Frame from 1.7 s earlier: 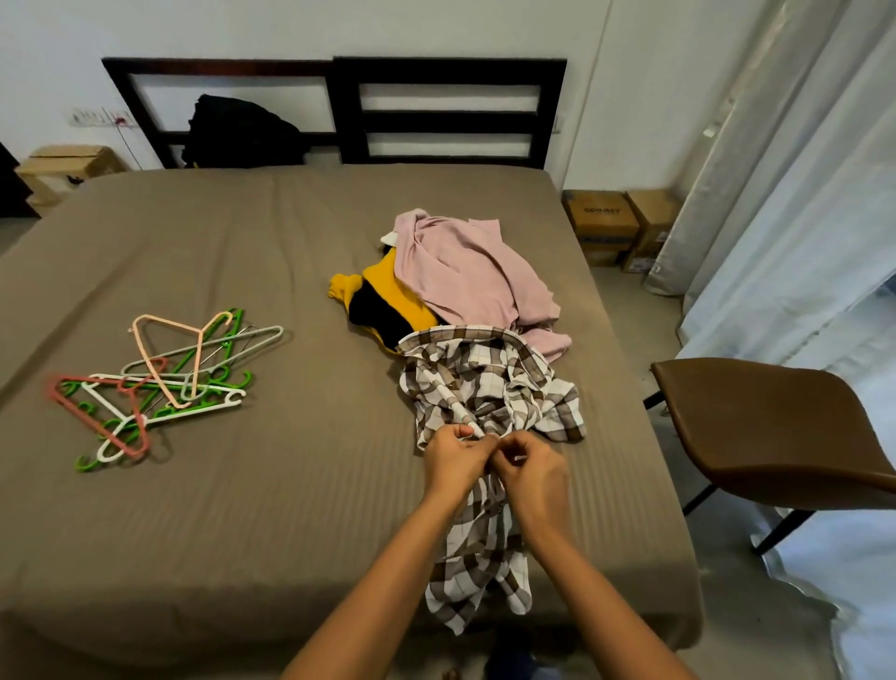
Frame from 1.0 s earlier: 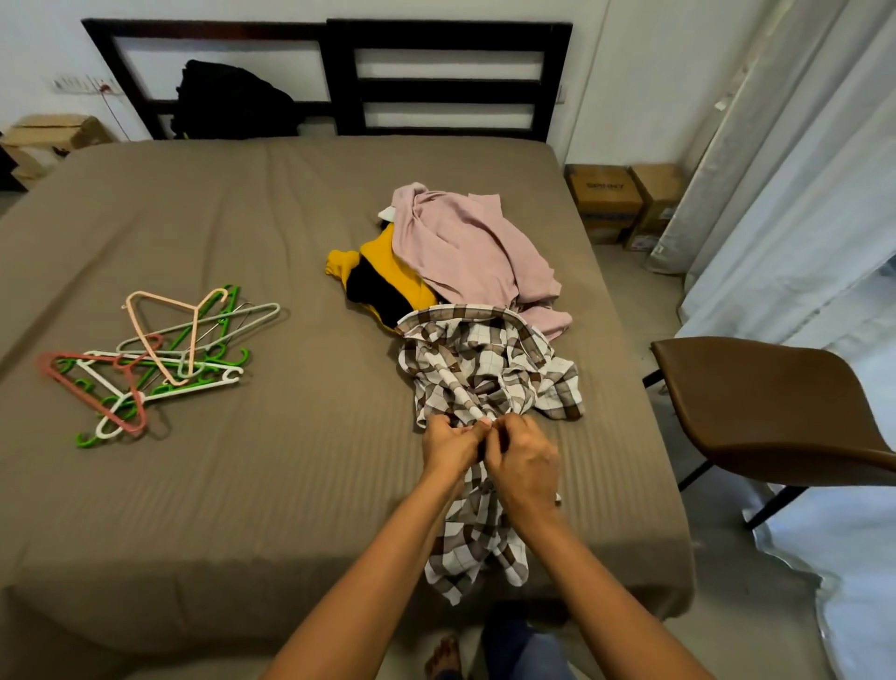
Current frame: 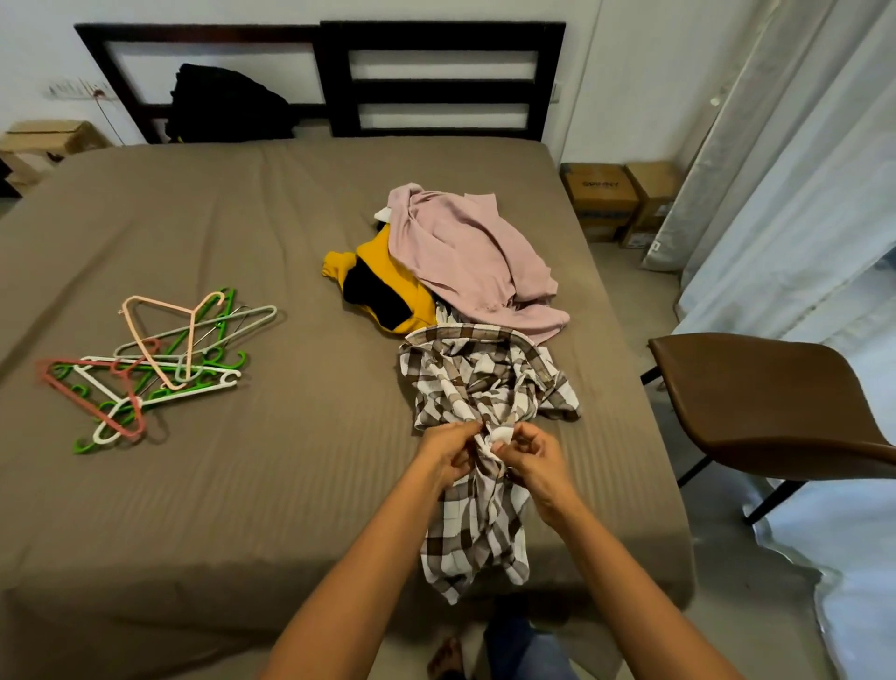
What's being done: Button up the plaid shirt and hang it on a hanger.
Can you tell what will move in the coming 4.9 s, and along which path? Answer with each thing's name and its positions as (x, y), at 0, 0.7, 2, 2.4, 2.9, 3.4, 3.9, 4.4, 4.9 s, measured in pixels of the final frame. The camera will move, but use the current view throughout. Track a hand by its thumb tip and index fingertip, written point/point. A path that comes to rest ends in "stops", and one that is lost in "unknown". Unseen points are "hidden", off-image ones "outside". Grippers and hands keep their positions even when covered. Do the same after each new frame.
brown and white plaid shirt: (486, 428) (496, 445) (495, 444) (492, 449) (495, 454) (498, 457) (495, 414) stops
left hand: (481, 423)/(481, 429) (498, 403)/(502, 408) (495, 402)/(492, 417) (495, 415)/(496, 422) (500, 416)/(490, 433) (495, 429)/(487, 443) (499, 428)/(503, 436) (502, 420)/(506, 431) (490, 422)/(500, 437)
right hand: (492, 447)/(491, 437) (519, 399)/(515, 388) (502, 415)/(503, 411) (503, 423)/(504, 411) (508, 424)/(507, 411) (508, 436)/(505, 433) (501, 437)/(507, 421) (503, 430)/(506, 434) (495, 440)/(497, 435)

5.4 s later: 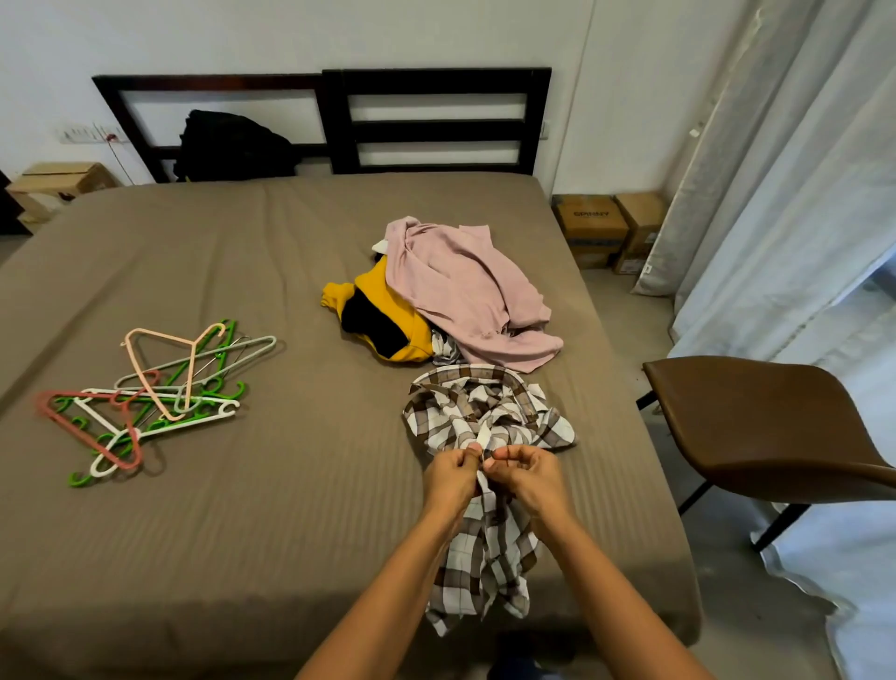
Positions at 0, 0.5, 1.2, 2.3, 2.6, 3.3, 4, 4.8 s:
brown and white plaid shirt: (486, 484) (490, 437) (500, 497) (492, 491) (490, 491) (483, 495) (484, 498) (490, 504)
left hand: (474, 442)/(485, 471) (475, 445)/(483, 442) (509, 462)/(509, 473) (474, 439)/(484, 444) (484, 432)/(480, 430) (486, 434)/(487, 441) (494, 441)/(490, 450) (497, 452)/(492, 450)
right hand: (485, 467)/(491, 457) (490, 451)/(490, 466) (489, 441)/(505, 449) (517, 443)/(514, 436) (513, 425)/(512, 429) (486, 440)/(488, 438) (492, 448)/(488, 452) (500, 455)/(498, 456)

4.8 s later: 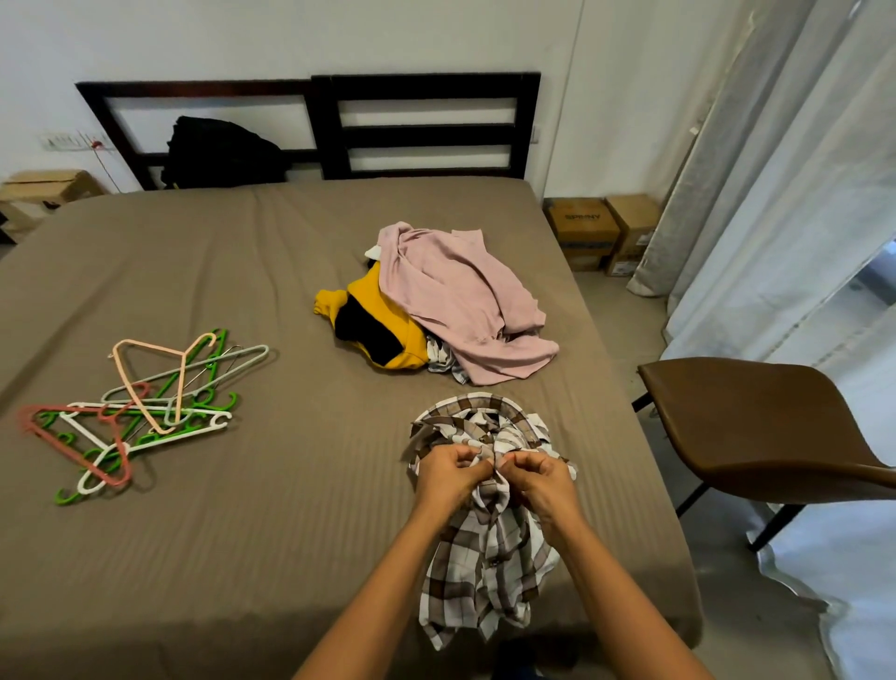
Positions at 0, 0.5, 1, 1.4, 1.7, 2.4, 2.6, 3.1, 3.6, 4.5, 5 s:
left hand: (496, 463)/(490, 460) (499, 462)/(496, 464) (490, 457)/(495, 470) (496, 455)/(498, 462) (500, 449)/(496, 468) (508, 476)/(509, 479) (483, 439)/(485, 477) (489, 458)/(495, 452) (492, 442)/(499, 441) (491, 444)/(495, 445) (489, 446)/(489, 445)
right hand: (498, 465)/(497, 467) (493, 478)/(499, 473) (489, 470)/(498, 467) (494, 471)/(503, 459) (500, 457)/(502, 455) (501, 448)/(501, 462) (496, 460)/(498, 448) (518, 450)/(518, 450) (502, 454)/(505, 438) (502, 440)/(501, 444) (496, 453)/(495, 451)

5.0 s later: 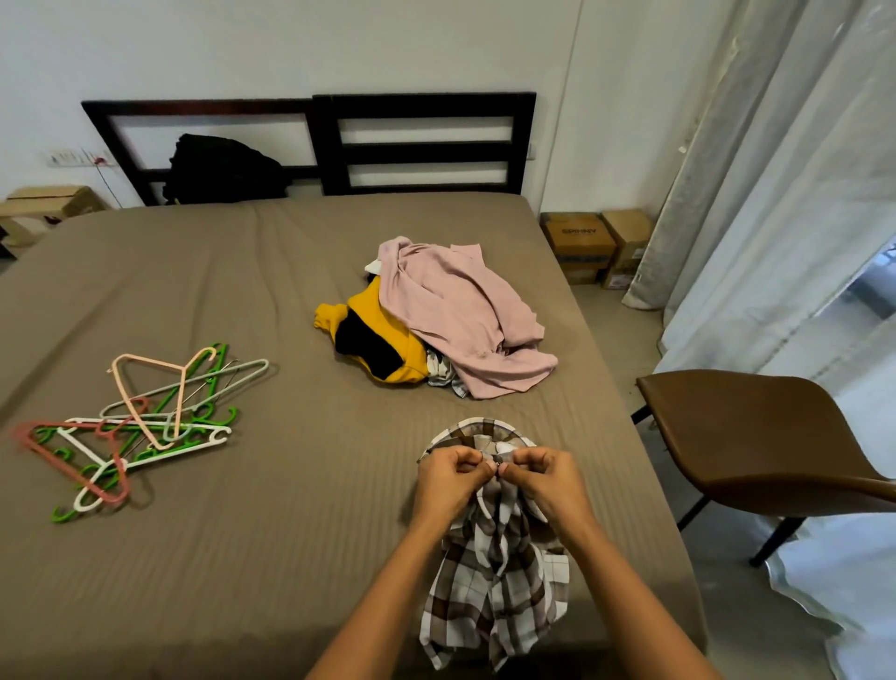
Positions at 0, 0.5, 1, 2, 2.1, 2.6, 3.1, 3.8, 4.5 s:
brown and white plaid shirt: (494, 540) (498, 546) (499, 545) (502, 548) (501, 548) (496, 548) (492, 552) (496, 533) (471, 452)
left hand: (493, 461)/(492, 460) (499, 474)/(493, 472) (500, 470)/(501, 472) (504, 474)/(496, 493) (502, 476)/(496, 491) (490, 471)/(500, 475) (487, 468)/(494, 482) (440, 455)/(438, 487) (440, 318)/(408, 303)
right hand: (500, 468)/(498, 467) (503, 481)/(506, 473) (515, 480)/(513, 480) (518, 480)/(509, 477) (512, 480)/(507, 476) (497, 475)/(498, 472) (495, 473)/(498, 488) (516, 464)/(502, 455) (460, 390)/(490, 354)

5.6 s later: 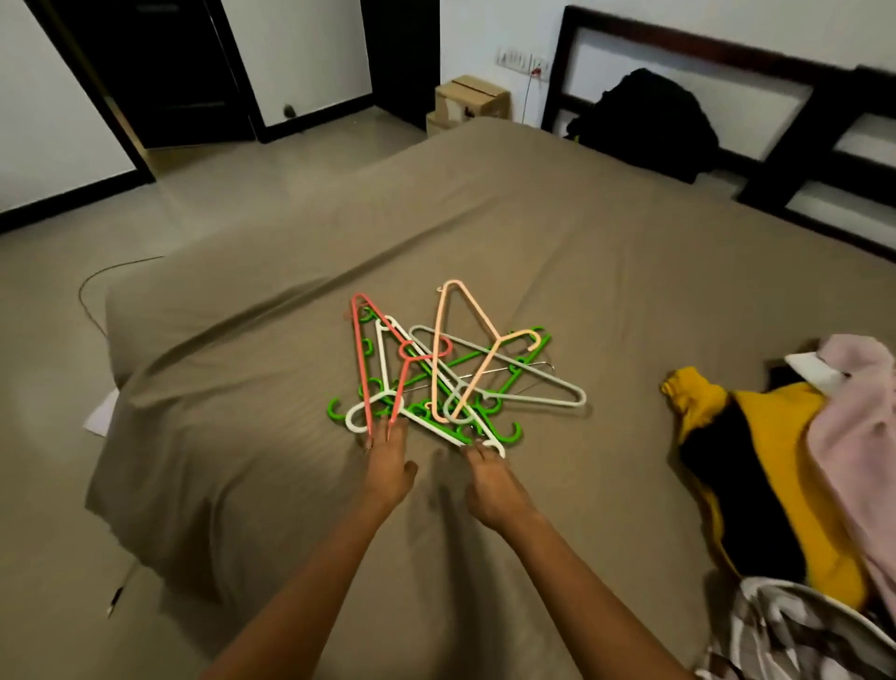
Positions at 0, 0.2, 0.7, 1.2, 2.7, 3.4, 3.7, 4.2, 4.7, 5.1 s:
brown and white plaid shirt: (805, 638) (805, 638) (805, 638) (805, 638) outside outside outside outside outside outside
red plastic hanger: (392, 358) (390, 362) (401, 391) (564, 442) outside outside outside outside outside outside
peach plastic hanger: (469, 346) (469, 346) (473, 337) (476, 382) stops
left hand: (412, 463)/(401, 416) (379, 458)/(375, 441) (426, 448)/(429, 446) (612, 606)/(587, 566) outside outside outside outside outside outside
right hand: (469, 486)/(465, 442) (438, 455)/(435, 420) (426, 417)/(418, 425) (674, 570)/(652, 535) outside outside outside outside outside outside

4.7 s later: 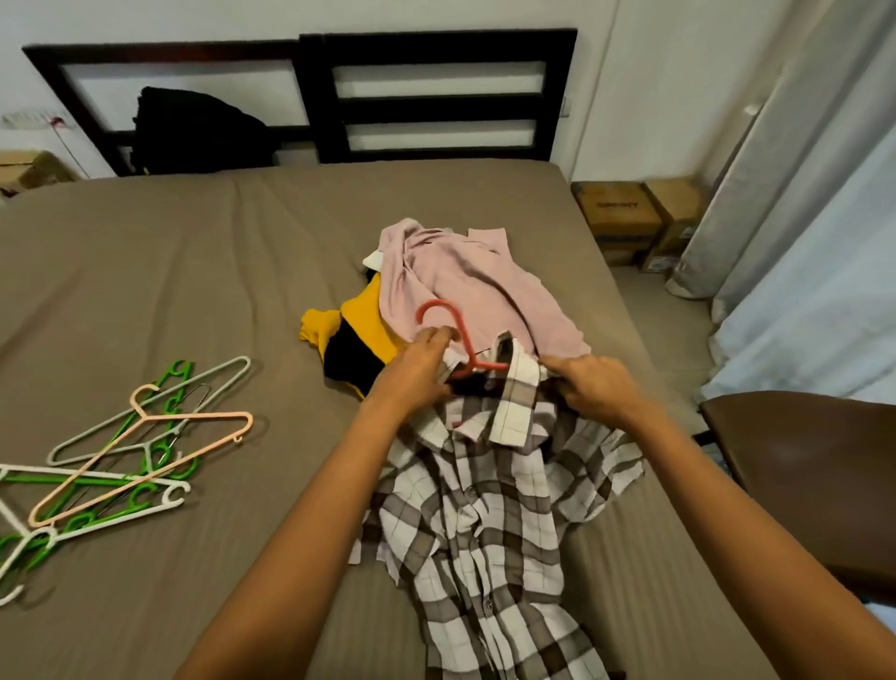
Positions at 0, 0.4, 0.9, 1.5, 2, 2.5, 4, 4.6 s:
brown and white plaid shirt: (487, 519) (505, 468) (497, 471) (489, 468) (500, 463) (506, 478) (517, 496) (516, 496)
red plastic hanger: (473, 366) (511, 331) (513, 365) stops
left hand: (446, 382)/(447, 344) (458, 306)/(468, 311) (464, 403)/(456, 400) (462, 402)/(461, 412) (486, 379)/(478, 375) (498, 401)/(503, 389) (507, 416)/(492, 394) (515, 411)/(496, 410)
right hand: (557, 374)/(533, 354) (576, 351)/(560, 340) (502, 408)/(512, 415) (512, 424)/(531, 423) (544, 408)/(545, 409) (509, 400)/(515, 393) (517, 422)/(513, 416) (509, 420)/(512, 418)

